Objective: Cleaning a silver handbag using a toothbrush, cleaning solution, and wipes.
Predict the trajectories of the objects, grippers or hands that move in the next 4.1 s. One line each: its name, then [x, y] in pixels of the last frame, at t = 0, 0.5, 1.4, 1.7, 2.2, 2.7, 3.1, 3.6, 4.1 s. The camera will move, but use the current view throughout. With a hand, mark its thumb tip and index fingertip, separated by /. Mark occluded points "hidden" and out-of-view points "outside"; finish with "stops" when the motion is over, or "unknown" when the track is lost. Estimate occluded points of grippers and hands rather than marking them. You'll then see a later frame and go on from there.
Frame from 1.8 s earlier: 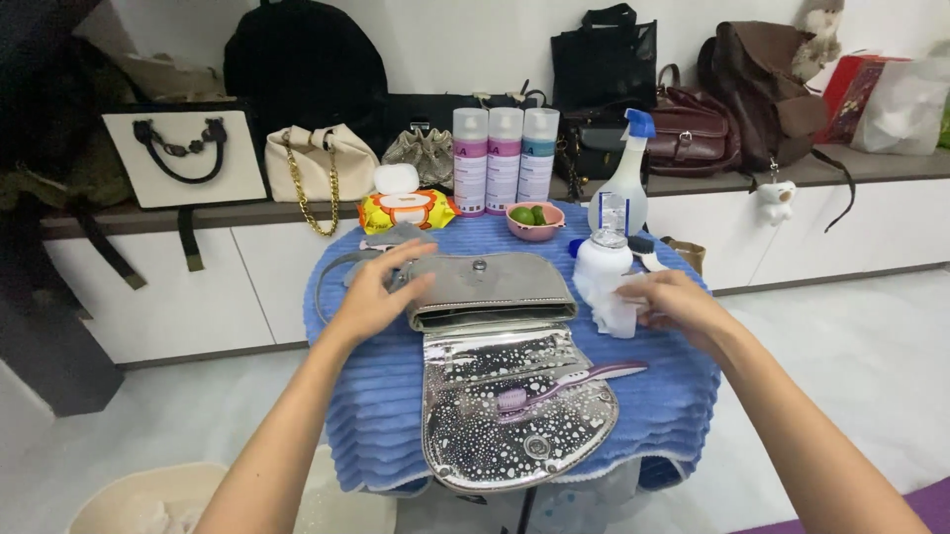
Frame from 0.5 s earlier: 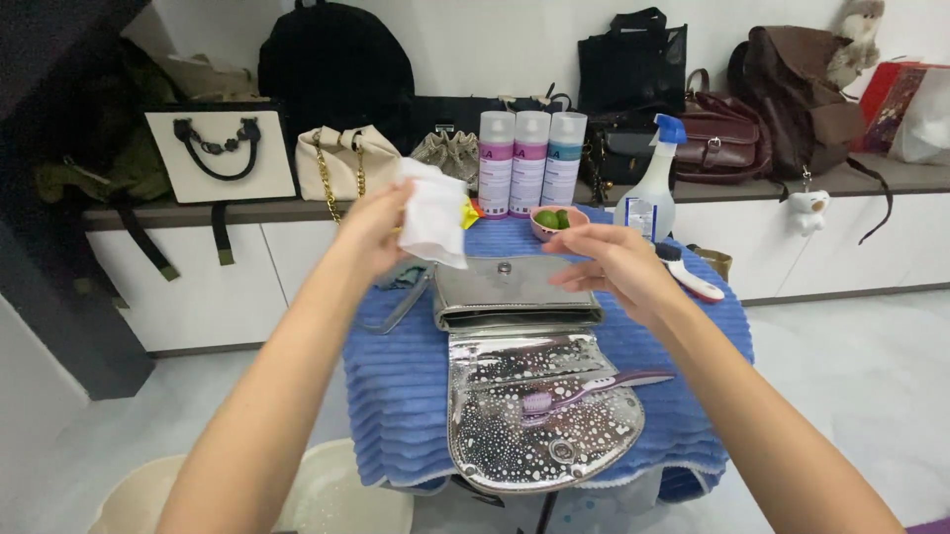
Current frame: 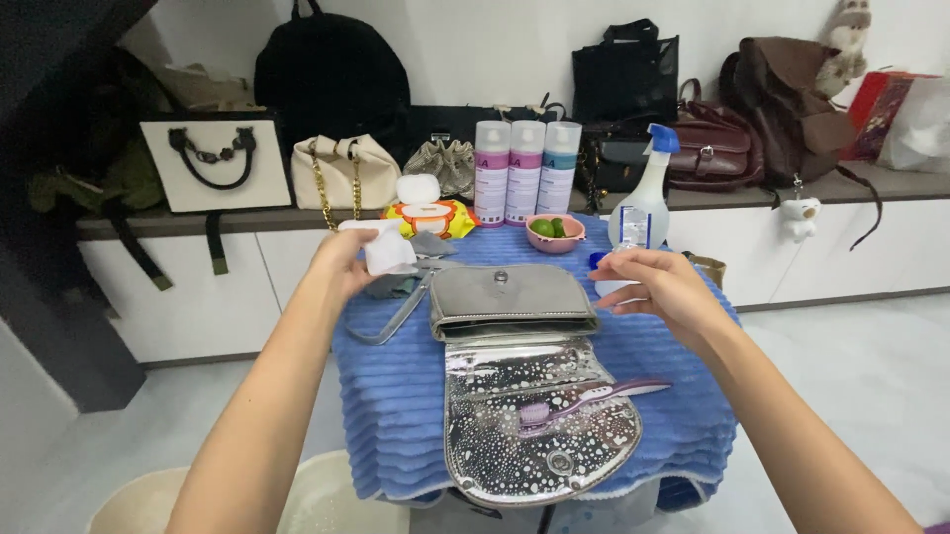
purple and white toothbrush: [591, 398] [591, 398] [591, 398] [591, 398] [591, 398] [591, 398] [600, 393] [619, 284] [606, 300]
white wipe: [383, 246] [537, 232] [198, 395] outside outside hidden hidden hidden hidden
left hand: [374, 230]/[357, 230] [544, 228]/[497, 151] [165, 412]/[168, 393] outside outside [291, 467]/[259, 403] [403, 404]/[440, 370] [437, 375]/[471, 331] [456, 265]/[426, 258]
right hand: [613, 263]/[599, 267] [631, 218]/[607, 236] [522, 255]/[523, 245] [485, 267]/[484, 265] [500, 281]/[500, 280] [631, 397]/[612, 380] [653, 397]/[638, 383] [621, 334]/[638, 318] [633, 336]/[626, 314]

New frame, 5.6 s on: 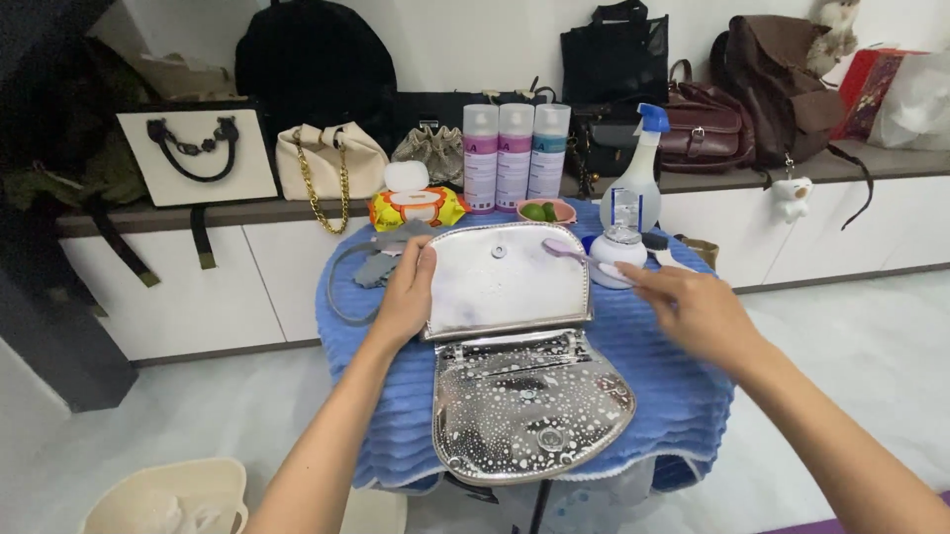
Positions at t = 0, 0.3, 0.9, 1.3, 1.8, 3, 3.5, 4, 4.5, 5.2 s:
purple and white toothbrush: [597, 264] [599, 259] [580, 290] [558, 284] [549, 278] [602, 271] [312, 477] [369, 522] outside [385, 333]
left hand: [429, 246]/[444, 245] [428, 246]/[445, 247] [427, 246]/[444, 247] [428, 247]/[445, 248] [424, 247]/[444, 248] [424, 246]/[441, 247] [71, 342]/[113, 318] [54, 489]/[90, 475] [102, 480]/[130, 469] [185, 319]/[198, 301]
right hand: [644, 295]/[622, 277] [645, 292]/[621, 279] [618, 313]/[582, 296] [623, 304]/[577, 280] [603, 313]/[562, 280] [639, 293]/[619, 271] [356, 503]/[347, 485] [381, 518]/[384, 523] outside/[387, 532] [425, 391]/[411, 360]

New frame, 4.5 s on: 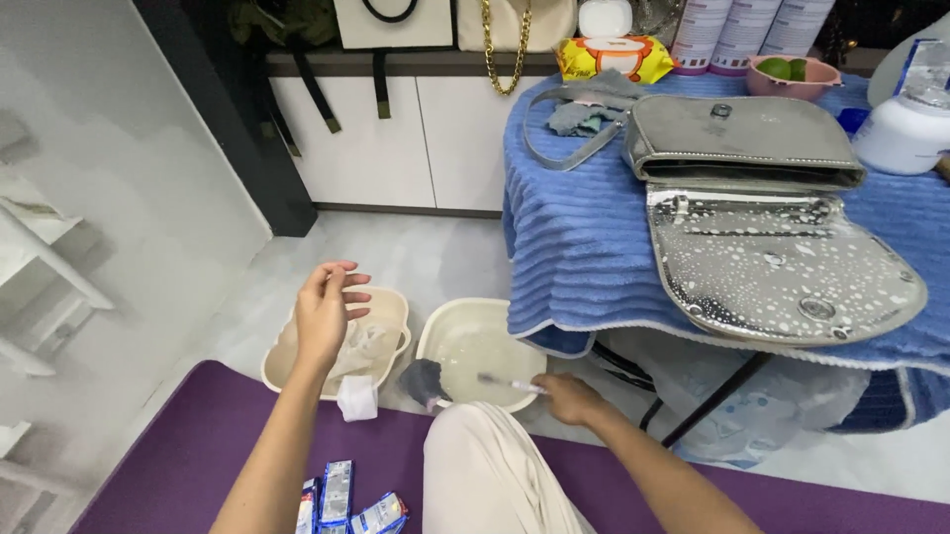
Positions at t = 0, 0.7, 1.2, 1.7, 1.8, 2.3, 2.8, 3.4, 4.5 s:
silver handbag: [763, 215] [763, 215] [744, 216] [775, 193] [777, 192] [779, 189] [779, 190] [784, 187] [788, 183]
purple and white toothbrush: [517, 384] [653, 143] [835, 139] [849, 110] [798, 152] [828, 108] [812, 107] [784, 105] [749, 110]
left hand: [335, 268]/[353, 267] [420, 124]/[428, 111] [686, 90]/[646, 104] [670, 56]/[672, 68] [669, 55]/[675, 68] [672, 52]/[678, 60] [676, 54]/[683, 60] [663, 45]/[681, 60] [642, 44]/[684, 58]
right hand: [552, 400]/[536, 383] [697, 212]/[667, 185] [897, 177]/[858, 151] [929, 162]/[876, 130] [891, 185]/[826, 155] [891, 144]/[845, 113] [872, 145]/[831, 120] [835, 145]/[804, 122] [808, 158]/[766, 121]

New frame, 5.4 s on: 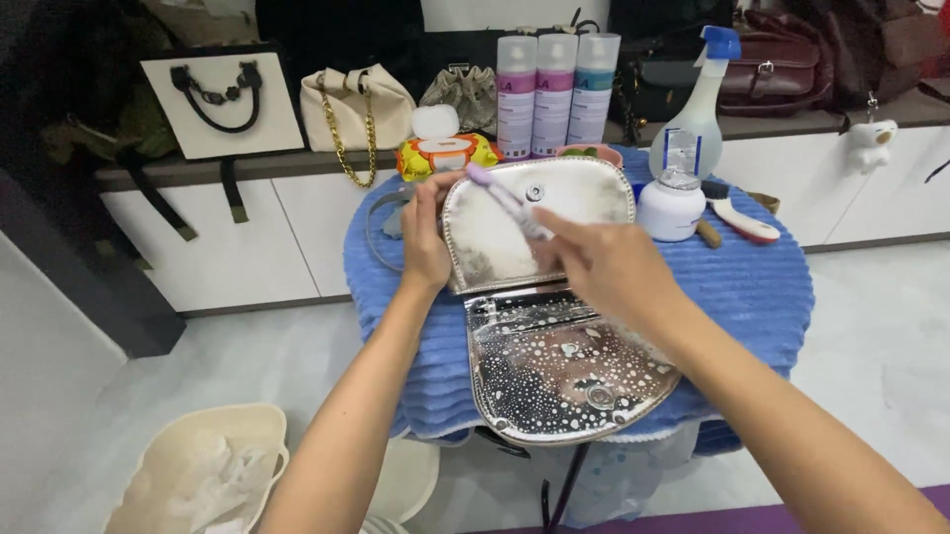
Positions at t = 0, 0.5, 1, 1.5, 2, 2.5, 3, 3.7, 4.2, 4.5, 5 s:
purple and white toothbrush: [518, 209] [513, 235] [500, 252] [529, 233] [524, 283] [557, 233] [546, 273] [562, 264] [588, 228] [597, 218] [605, 276]
left hand: [416, 180]/[473, 174] [389, 170]/[464, 166] [450, 181]/[456, 155] [461, 184]/[474, 158] [460, 185]/[475, 161] stops
right hand: [566, 249]/[532, 214] [569, 258]/[530, 233] [554, 274]/[512, 253] [581, 249]/[546, 230] [585, 285]/[539, 283] [623, 251]/[577, 237] [595, 283]/[564, 276] [618, 276]/[586, 263] [630, 251]/[613, 242] [632, 239]/[615, 232] [652, 286]/[625, 267]

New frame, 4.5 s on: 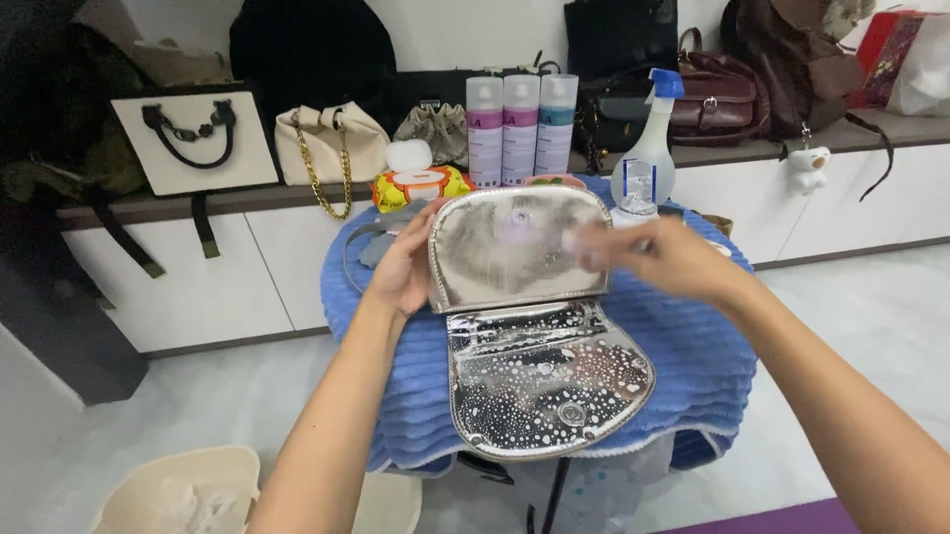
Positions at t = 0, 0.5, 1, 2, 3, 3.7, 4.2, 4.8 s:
purple and white toothbrush: [561, 239] [572, 293] [560, 220] [550, 206] [547, 204] [512, 287] [526, 227] [498, 257]
right hand: [593, 257]/[579, 252] [615, 300]/[589, 284] [605, 247]/[577, 225] [600, 231]/[565, 211] [589, 232]/[557, 195] [558, 287]/[509, 275] [570, 249]/[553, 252] [541, 267]/[498, 248]

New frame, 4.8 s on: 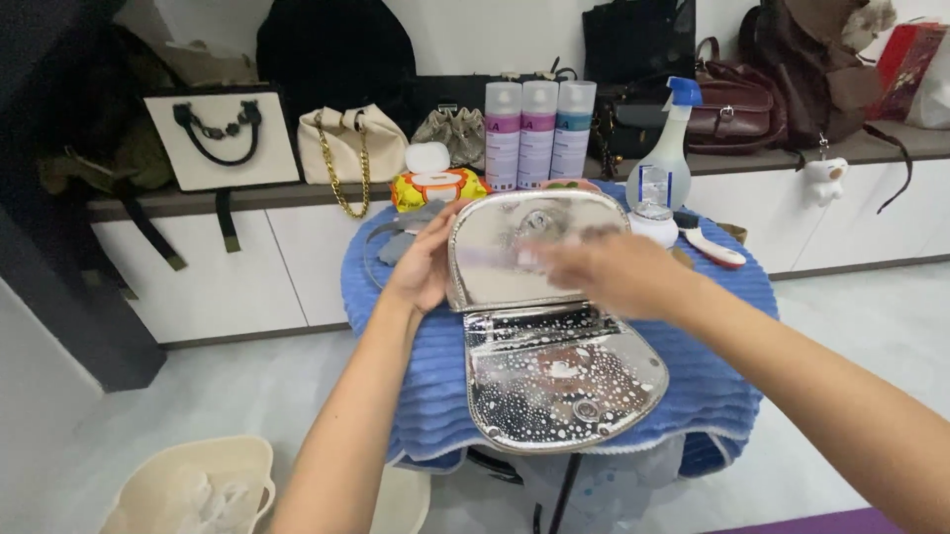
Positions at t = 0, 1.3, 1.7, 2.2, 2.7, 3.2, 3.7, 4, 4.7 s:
purple and white toothbrush: [520, 257] [511, 289] [542, 227] [574, 296] [614, 210] [592, 302] [630, 229] [640, 232] [655, 235]
right hand: [561, 269]/[519, 248] [563, 279]/[506, 267] [592, 250]/[573, 240] [650, 302]/[583, 279] [657, 233]/[631, 200] [636, 303]/[599, 286] [673, 253]/[644, 223] [682, 261]/[652, 237] [702, 264]/[667, 227]

